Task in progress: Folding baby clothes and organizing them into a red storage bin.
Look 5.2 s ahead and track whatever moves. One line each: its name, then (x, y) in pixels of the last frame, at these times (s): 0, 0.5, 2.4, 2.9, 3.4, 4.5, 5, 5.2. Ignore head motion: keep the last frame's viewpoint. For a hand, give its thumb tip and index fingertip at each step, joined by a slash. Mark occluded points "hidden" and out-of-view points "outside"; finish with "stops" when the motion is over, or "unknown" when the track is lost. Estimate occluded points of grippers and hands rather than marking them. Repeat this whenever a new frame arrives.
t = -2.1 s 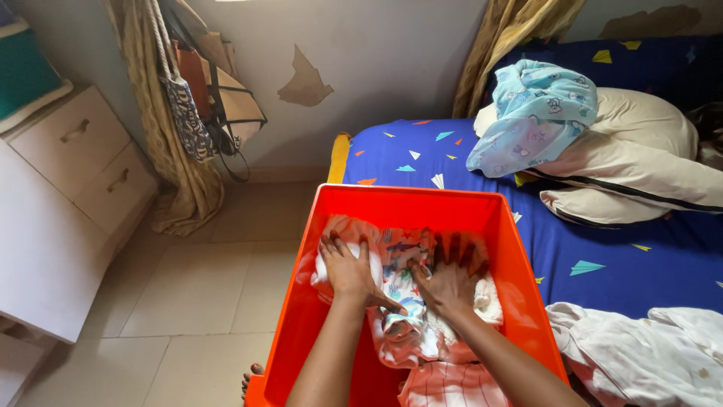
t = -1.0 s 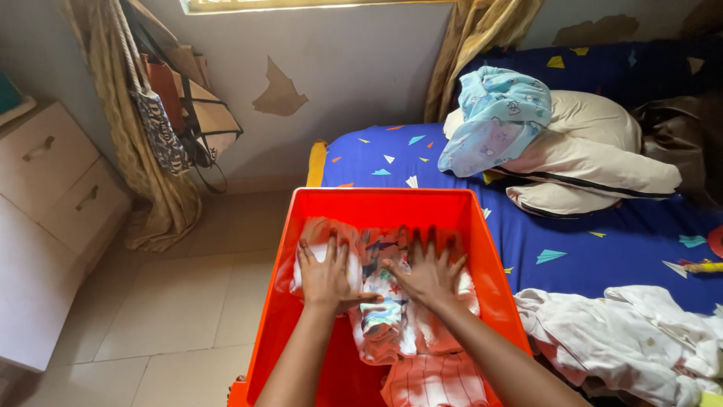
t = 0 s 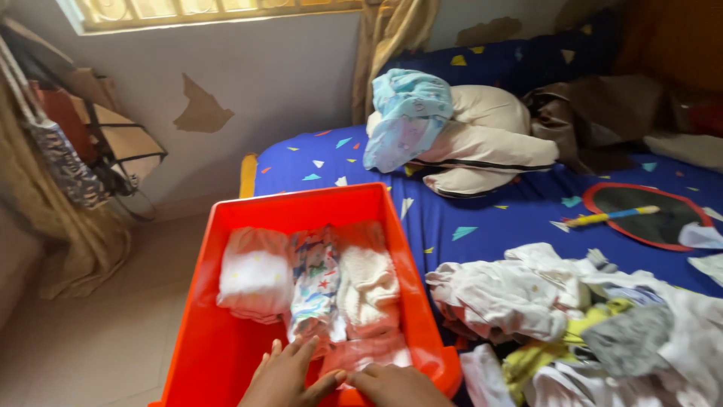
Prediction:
yellow-green baby garment: (561, 339) (561, 339) (561, 339) (561, 339) (525, 378) (552, 373) stops
blue striped baby garment: (635, 296) (635, 296) (635, 296) (635, 296) hidden hidden outside outside
gray baby top with label: (627, 337) (627, 337) outside outside outside hidden outside outside
left hand: (339, 380)/(314, 336) (324, 378)/(303, 353) unknown
right hand: (364, 392)/(352, 377) outside/(390, 396) outside outside outside/(676, 400) unknown

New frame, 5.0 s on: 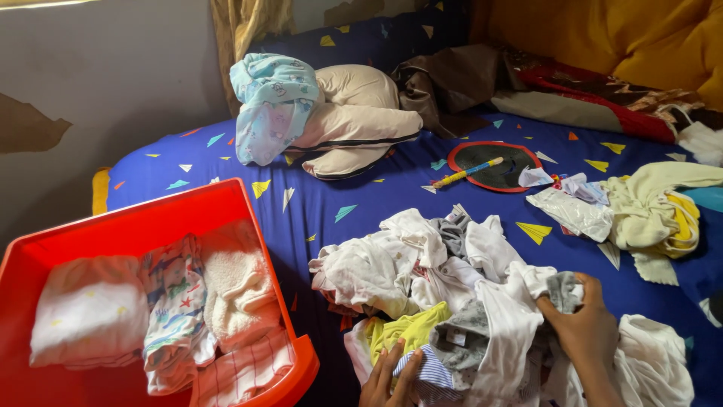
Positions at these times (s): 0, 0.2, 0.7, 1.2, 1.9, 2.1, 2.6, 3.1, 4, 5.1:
gray baby pants: (452, 234) (452, 234) (452, 234) (456, 233) (484, 246) (496, 251) (505, 202) (485, 143) (443, 339) (437, 358)
blue striped baby garment: (427, 369) (428, 369) (426, 367) (439, 359) (435, 364) (432, 362) (433, 373) (438, 376) outside outside
white baby garment with snaps: (490, 245) (490, 245) (490, 245) (494, 246) (468, 223) (475, 212) (456, 166) (381, 285) stops
left hand: (414, 374)/(417, 352) (412, 387)/(414, 354) (388, 393)/(393, 378) (397, 400)/(400, 389) (402, 405)/(400, 386) (400, 405)/(398, 388) outside/(398, 388) outside/(399, 392) (418, 365)/(420, 315) (418, 374)/(416, 346)
right hand: (541, 297)/(575, 279) (514, 294)/(537, 253) (389, 283)/(399, 264) (450, 255)/(459, 235) (505, 215)/(498, 216) (521, 187)/(505, 182) (520, 116)/(496, 65) (510, 51)/(516, 25) unknown

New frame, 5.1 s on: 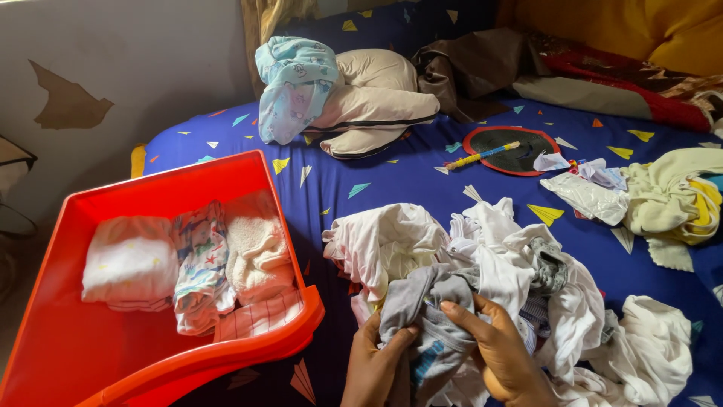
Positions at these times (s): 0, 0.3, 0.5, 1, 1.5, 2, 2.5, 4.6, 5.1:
yellow-green baby garment: (395, 306) (395, 306) (395, 306) (395, 306) (395, 306) (385, 246) (367, 178) (342, 234) (342, 234)
gray baby pants: (429, 317) (432, 305) (426, 310) (446, 300) (449, 306) (424, 242) (431, 184) (377, 296) (377, 296)
blue striped baby garment: (533, 317) (533, 317) (533, 317) (533, 317) (533, 317) (526, 265) (519, 217) (551, 241) (551, 241)
white baby garment with snaps: (384, 240) (384, 240) (384, 240) (426, 216) (477, 209) (477, 218) hidden hidden hidden
plain white baby garment: hidden hidden hidden hidden hidden hidden hidden (462, 309) (459, 294)
left hand: (412, 331)/(412, 309) (408, 340)/(404, 313) (429, 356)/(404, 307) (469, 390)/(425, 324) (441, 369)/(433, 324) (411, 274)/(405, 254) (400, 216)/(389, 191) unknown
right hand: (449, 306)/(440, 296) (459, 281)/(471, 266) (426, 252)/(446, 232) (489, 166)/(482, 153) (527, 171)/(528, 158) (462, 332)/(486, 253) (557, 225)/(570, 195) (523, 247)/(528, 233) (472, 306)/(470, 275)

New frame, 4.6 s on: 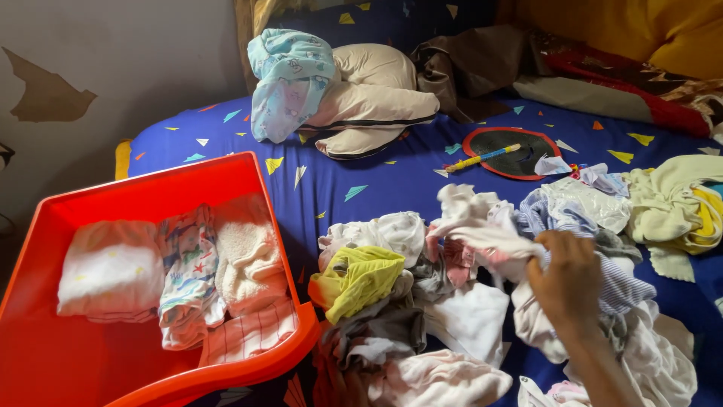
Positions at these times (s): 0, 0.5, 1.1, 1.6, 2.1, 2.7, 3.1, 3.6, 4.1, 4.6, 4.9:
plain white baby garment: (469, 320) (465, 303) (517, 249) (514, 270) (483, 291) (422, 309) (419, 327) (431, 313) (449, 302) (436, 315) (411, 285)
right hand: (534, 258)/(540, 243) (478, 316)/(477, 284) (571, 242)/(554, 238) (561, 315)/(550, 290) (530, 327)/(517, 305) (446, 378)/(413, 357) (441, 346)/(441, 302) (449, 296)/(461, 278) (496, 245)/(487, 245) (477, 275)/(475, 262) (487, 269)/(490, 277)

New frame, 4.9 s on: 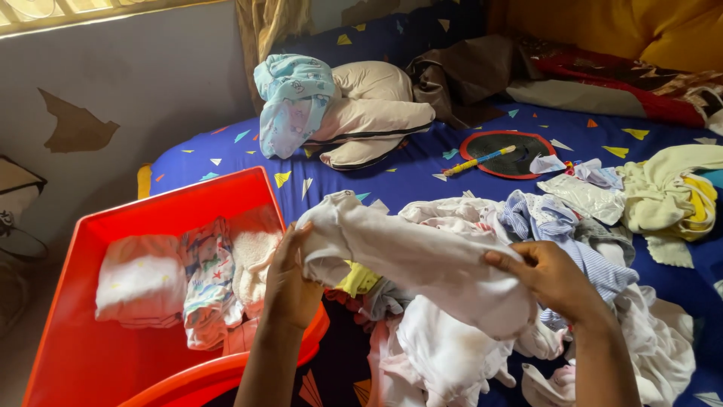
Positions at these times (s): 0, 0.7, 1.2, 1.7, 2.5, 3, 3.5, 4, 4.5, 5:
yellow-green baby garment: (357, 278) (357, 278) (357, 278) (364, 259) (541, 268) (429, 282) stops
gray baby pants: (386, 298) hidden hidden hidden (524, 328) (457, 312) (394, 296) stops
white onesie with small prints: hidden hidden (343, 222) (343, 222) (343, 222) (343, 222) (343, 222) (356, 223) (500, 227) (544, 243)
plain white baby garment: (418, 260) (418, 233) stops
left hand: (303, 229)/(314, 220) (407, 290)/(399, 262) (440, 376)/(448, 364) (408, 362)/(417, 331) (406, 315)/(352, 257) (427, 329)/(424, 315) unknown
right hand: (493, 261)/(498, 269) (518, 234)/(523, 225) (437, 270)/(442, 244) (426, 266)/(408, 251) (600, 234)/(602, 231) (480, 281)/(488, 262) (397, 228)/(394, 199) (430, 237)/(422, 212) (561, 233)/(547, 207) (629, 243)/(612, 217)

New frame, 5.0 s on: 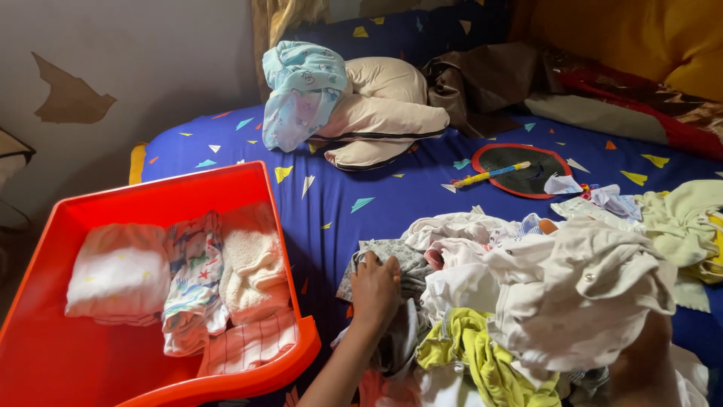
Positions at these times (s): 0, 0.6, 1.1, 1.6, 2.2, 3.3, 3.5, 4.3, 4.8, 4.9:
white onesie with small prints: (576, 294) (525, 311) (510, 315) (522, 349) hidden hidden hidden hidden hidden hidden
left hand: (399, 281)/(394, 268) (403, 288)/(391, 256) (482, 306)/(462, 280) (476, 340)/(465, 320) (374, 248)/(369, 214) (357, 258)/(360, 255) (364, 265)/(368, 253) (293, 212)/(303, 196) (310, 169)/(297, 187) (319, 169)/(315, 195)
right hand: (655, 289)/(638, 259) (579, 279)/(561, 253) (548, 234)/(536, 225) (607, 199)/(580, 212) (486, 280)/(488, 257) (406, 229)/(395, 224) (380, 261)/(388, 225) (431, 204)/(423, 188) (471, 176)/(476, 172) (483, 168)/(486, 153)

